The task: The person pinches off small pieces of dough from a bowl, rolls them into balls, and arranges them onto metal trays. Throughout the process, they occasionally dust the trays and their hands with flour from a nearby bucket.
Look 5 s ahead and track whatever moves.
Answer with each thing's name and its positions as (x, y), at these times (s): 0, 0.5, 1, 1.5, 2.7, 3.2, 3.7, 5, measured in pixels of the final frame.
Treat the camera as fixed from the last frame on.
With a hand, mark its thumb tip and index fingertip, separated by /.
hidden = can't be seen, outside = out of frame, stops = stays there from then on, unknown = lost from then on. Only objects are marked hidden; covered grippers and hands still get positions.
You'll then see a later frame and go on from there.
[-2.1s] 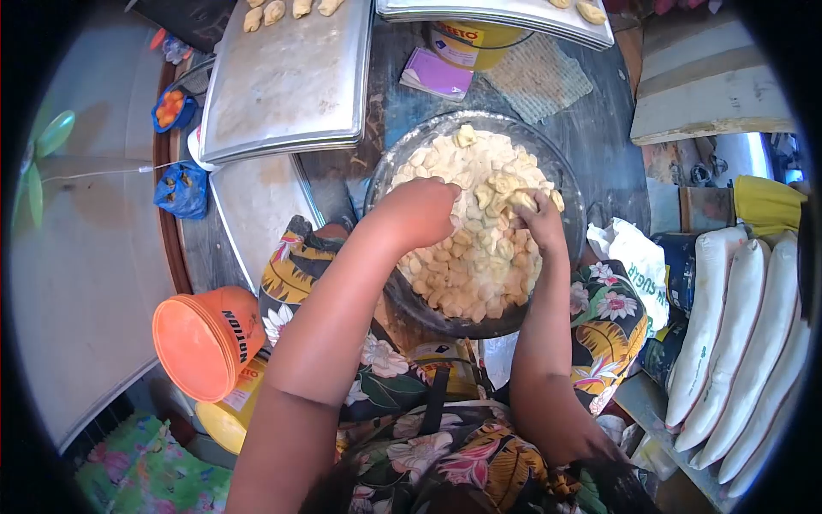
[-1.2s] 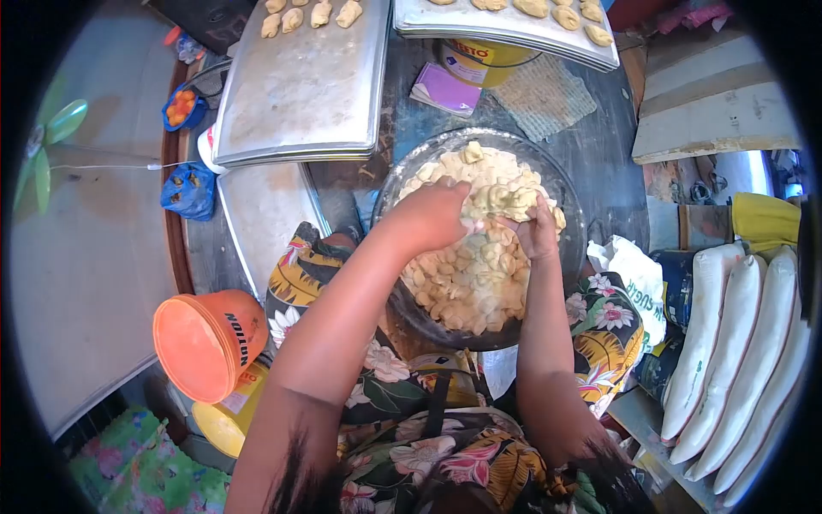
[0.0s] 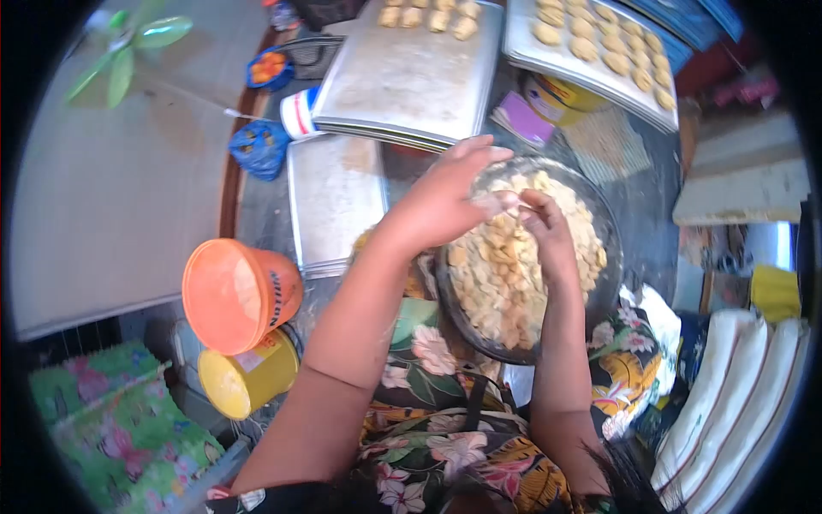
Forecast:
orange plastic bucket: (239, 296) (240, 295) (249, 313) (240, 289) stops
left hand: (502, 199)/(497, 153) (256, 289)/(251, 290) (301, 297)/(296, 301) (207, 238)/(210, 250) (478, 225)/(472, 226) (504, 220)/(490, 209) (480, 215)/(467, 207) (500, 239)/(487, 222)
right hand: (521, 215)/(523, 194) (314, 310)/(307, 298) (286, 289)/(286, 283) (260, 252)/(271, 234) (528, 233)/(535, 212) (522, 217)/(518, 215) (506, 240)/(518, 224) (510, 250)/(511, 233)

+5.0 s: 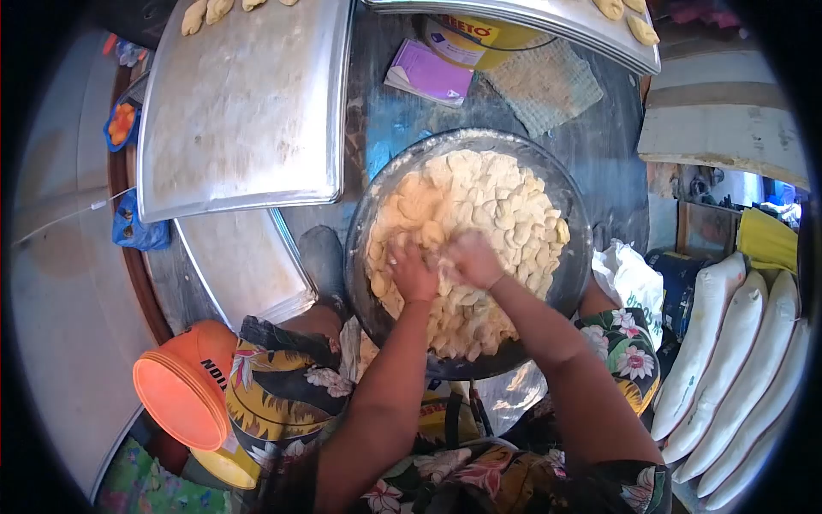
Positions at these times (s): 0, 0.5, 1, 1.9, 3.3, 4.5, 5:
dough piece: hidden hidden hidden hidden (211, 138) (170, 62) (170, 62)
dough piece: hidden hidden hidden hidden (230, 99) (246, 32) (252, 32)
left hand: (430, 252)/(408, 234) (420, 276)/(380, 262) (420, 278)/(384, 268) (418, 235)/(396, 222) (205, 119)/(224, 103) (220, 45)/(221, 28) (244, 19)/(247, 4)
right hand: (447, 268)/(443, 243) (445, 281)/(446, 254) (448, 306)/(439, 281) (455, 201)/(468, 183) (215, 103)/(234, 84) (425, 222)/(436, 193) (431, 198)/(436, 179)

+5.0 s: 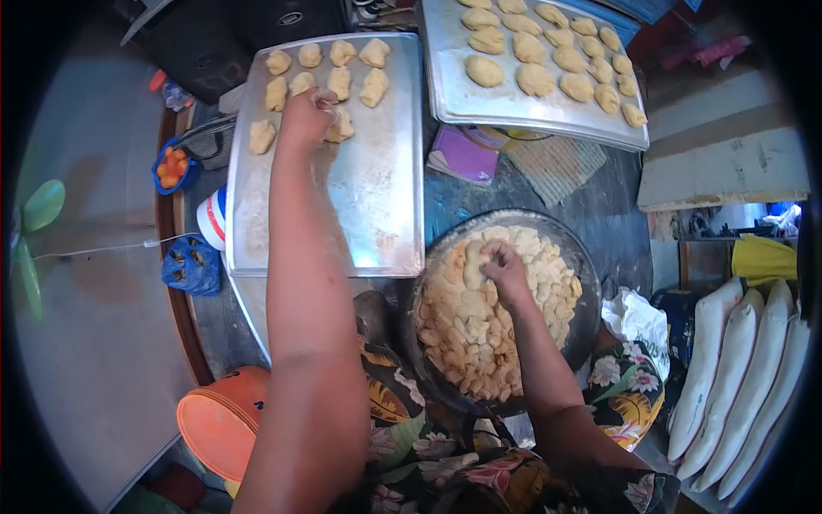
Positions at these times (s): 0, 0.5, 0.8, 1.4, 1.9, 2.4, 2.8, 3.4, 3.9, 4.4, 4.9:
dough piece: (489, 257) (368, 125) stops
dough piece: hidden (366, 155) (369, 156) (269, 183) (266, 175) (269, 176) (263, 177) (259, 175) stops
dough piece: hidden hidden hidden hidden hidden (439, 299) (282, 192) (299, 178) hidden hidden hidden
dough piece: hidden hidden hidden hidden hidden hidden (305, 206) (327, 175) stops
dough piece: hidden hidden hidden hidden hidden hidden hidden hidden hidden (425, 338) (367, 177)
left hand: (333, 112)/(332, 97) (324, 129)/(337, 109) (296, 138)/(301, 119) (271, 159)/(272, 157) (271, 154)/(266, 149) (273, 177)/(269, 157) (268, 181)/(263, 162) (290, 188)/(289, 171) (319, 177)/(324, 151) (328, 175)/(325, 151) (321, 175)/(322, 162)
right hand: (479, 270)/(482, 255) (360, 149)/(371, 130) (368, 127)/(377, 104) (285, 193)/(292, 178) (469, 269)/(474, 248) (436, 308)/(436, 293) (284, 202)/(302, 187) (323, 185)/(318, 164) (471, 344)/(466, 329) (428, 343)/(426, 331) (369, 193)/(376, 177)

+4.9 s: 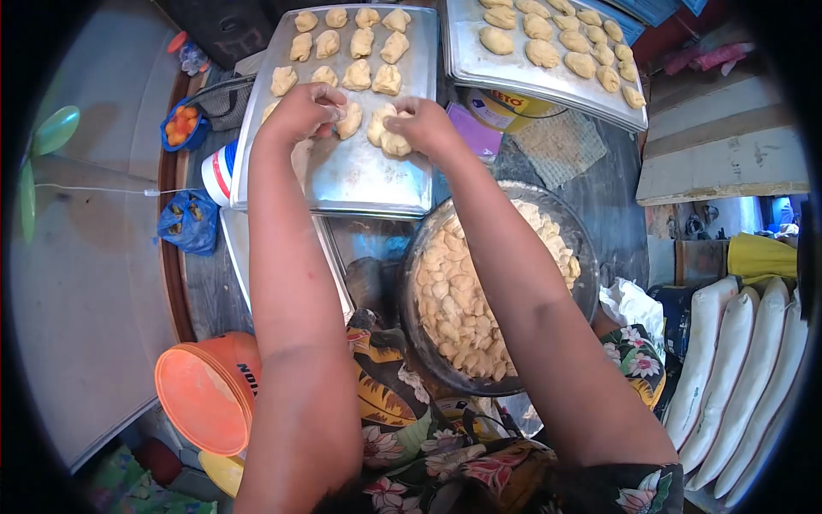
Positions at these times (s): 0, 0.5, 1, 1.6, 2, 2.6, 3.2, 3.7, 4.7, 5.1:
dough piece: (397, 144) (261, 154) (265, 168) stops
dough piece: hidden hidden hidden hidden (405, 215) (302, 167) stops
dough piece: hidden hidden hidden hidden hidden hidden (645, 322) (645, 322) (563, 255) (530, 262)
left hand: (339, 114)/(340, 105) (257, 151)/(263, 139) (252, 151)/(251, 129) (336, 97)/(328, 69) (259, 139)/(255, 121) (268, 161)/(258, 151) (426, 268)/(413, 229) (463, 236)/(463, 202) stops
right hand: (383, 134)/(391, 124) (372, 140)/(372, 113) (513, 267)/(522, 251) (445, 350)/(435, 339) (393, 232)/(395, 189) (326, 245)/(325, 197) outside (551, 494)/(547, 489) (570, 254)/(571, 246) (491, 252)/(492, 232)

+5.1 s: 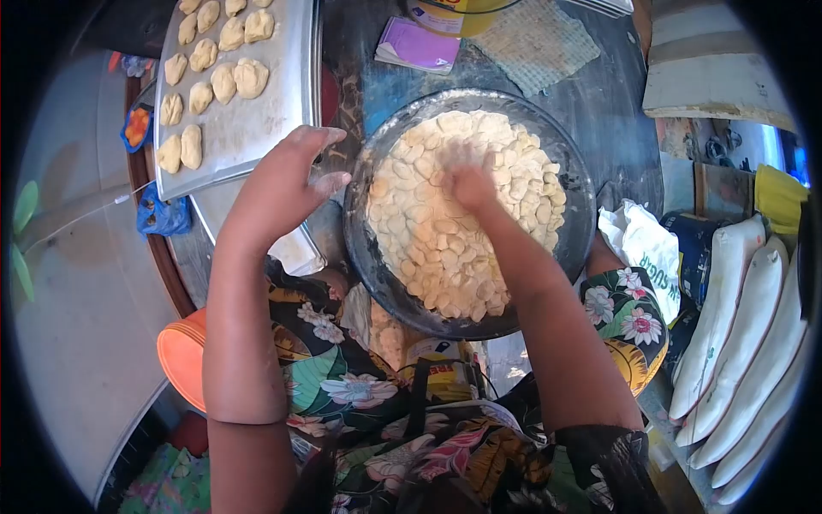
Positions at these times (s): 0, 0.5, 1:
dough piece: (508, 182) (447, 197) (486, 178)
left hand: (339, 179)/(338, 136) (342, 184)/(338, 140) (289, 168)/(280, 136)
right hand: (446, 176)/(447, 151) (445, 220)/(447, 189) (470, 180)/(458, 169)

